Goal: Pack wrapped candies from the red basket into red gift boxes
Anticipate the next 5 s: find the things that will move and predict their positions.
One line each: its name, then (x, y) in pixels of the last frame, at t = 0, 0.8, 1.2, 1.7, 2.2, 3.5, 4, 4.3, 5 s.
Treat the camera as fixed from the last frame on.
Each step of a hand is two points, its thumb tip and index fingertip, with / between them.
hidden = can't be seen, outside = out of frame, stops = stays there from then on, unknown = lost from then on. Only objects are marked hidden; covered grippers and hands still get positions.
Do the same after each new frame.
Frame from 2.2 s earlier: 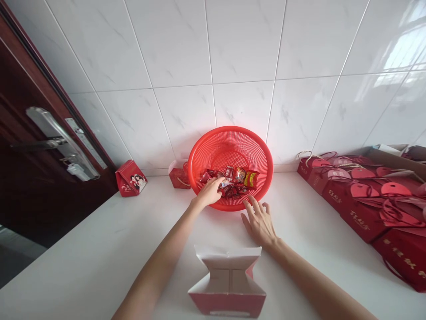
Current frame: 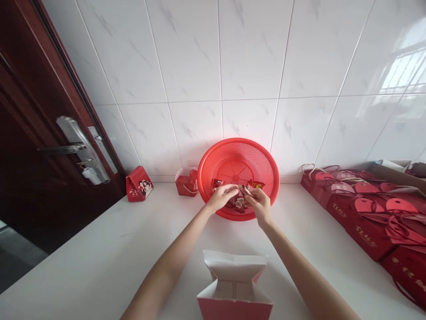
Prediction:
bunch of wrapped candies: (244, 190) (247, 188) (248, 187) (262, 186) (260, 190) (260, 191) (262, 192) (262, 193) (259, 194)
left hand: (240, 190)/(241, 188) (245, 192)/(242, 183) (247, 191)/(246, 188) (243, 208)/(238, 195) (244, 197)/(240, 184) (233, 195)/(236, 194) (233, 207)/(241, 195) (234, 196)/(239, 191) (236, 188)/(234, 184)
right hand: (244, 193)/(248, 194) (246, 188)/(247, 189) (245, 187)/(249, 189) (263, 182)/(265, 185) (258, 183)/(258, 184) (255, 183)/(256, 184) (257, 184)/(259, 184) (256, 186)/(259, 186) (252, 188)/(255, 188)

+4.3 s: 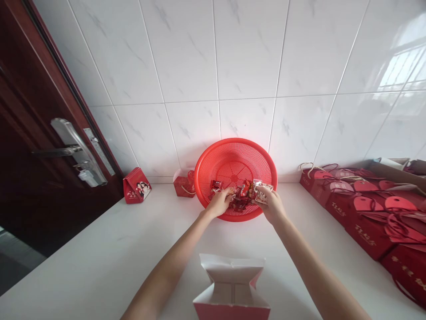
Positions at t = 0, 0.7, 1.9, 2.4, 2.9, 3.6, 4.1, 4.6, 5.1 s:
left hand: (232, 197)/(238, 191) (234, 188)/(232, 184) (215, 191)/(222, 187) (234, 192)/(231, 187) (238, 189)/(243, 185) (250, 189)/(252, 185) (243, 186)/(243, 178) (222, 202)/(236, 198) (234, 205)/(240, 201)

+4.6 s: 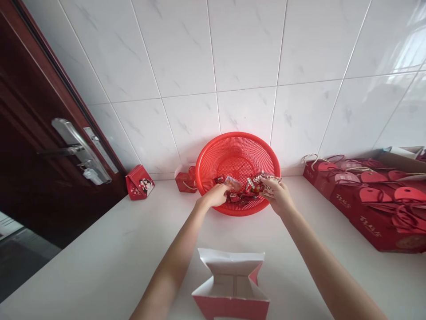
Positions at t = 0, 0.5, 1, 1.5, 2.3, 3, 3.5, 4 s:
left hand: (223, 197)/(237, 193) (235, 199)/(241, 195) (238, 187)/(232, 194) (226, 185)/(231, 180) (244, 203)/(247, 200) (237, 189)/(241, 188) (244, 205)/(245, 211) (243, 199)/(245, 194)

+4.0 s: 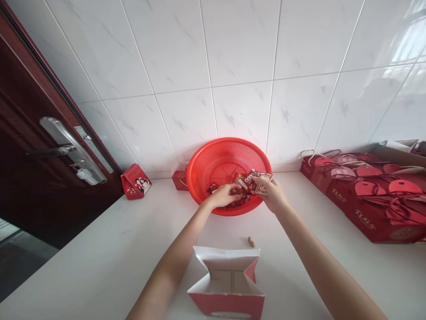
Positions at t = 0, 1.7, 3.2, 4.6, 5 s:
red gift box with window: (226, 284) (226, 284) (226, 284) (226, 284) (242, 296)
red plastic basket: (229, 176) (228, 188) (227, 192) stops
bunch of wrapped candies: (258, 183) (273, 176) (300, 248) (306, 250) (296, 234)
small tan peanut: (251, 241) (251, 241) hidden (243, 249) hidden
left hand: (240, 195)/(242, 190) (260, 209)/(267, 202) (266, 244)/(267, 240) (244, 266)/(255, 274) (225, 293)/(236, 282)
right hand: (250, 177)/(253, 177) (265, 169)/(269, 169) (291, 247)/(291, 243) (280, 267)/(289, 242) (266, 253)/(275, 227)

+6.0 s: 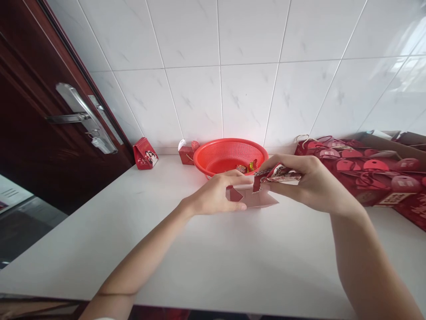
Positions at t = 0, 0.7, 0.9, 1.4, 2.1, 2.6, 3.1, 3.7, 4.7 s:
red gift box with window: (252, 193) (245, 186) (245, 185) (249, 189) (246, 190) (251, 188) (252, 196) (257, 188) (248, 202)
bunch of wrapped candies: (278, 176) (277, 158) (280, 156) (273, 162) (255, 169) (291, 163) (285, 174) (283, 167) (259, 198)
left hand: (247, 207)/(260, 184) (242, 185)/(245, 168) (240, 181)/(242, 166) (244, 196)/(251, 173) (241, 189)/(247, 168) (245, 198)/(252, 174) (264, 189)/(271, 180) (260, 185)/(273, 172) (246, 209)/(263, 189)
right hand: (266, 182)/(259, 179) (258, 166)/(259, 157) (258, 160)/(265, 153) (256, 165)/(255, 169) (250, 168)/(243, 170) (283, 155)/(289, 158) (277, 174)/(284, 178) (273, 167)/(276, 173) (263, 196)/(261, 200)

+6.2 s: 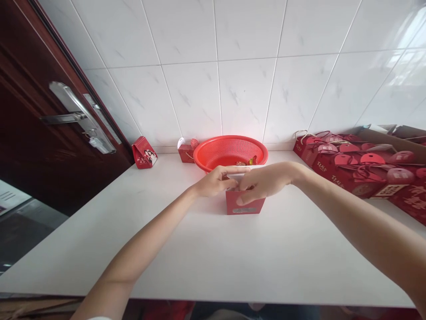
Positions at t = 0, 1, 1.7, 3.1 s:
red gift box with window: (245, 196) (245, 195) (265, 204) (262, 192)
left hand: (245, 184)/(255, 172) (246, 176)/(252, 169) (253, 205)/(277, 196) (261, 180)/(252, 151)
right hand: (238, 202)/(258, 189) (247, 190)/(246, 197) (264, 216)/(262, 184) (272, 182)/(268, 179)

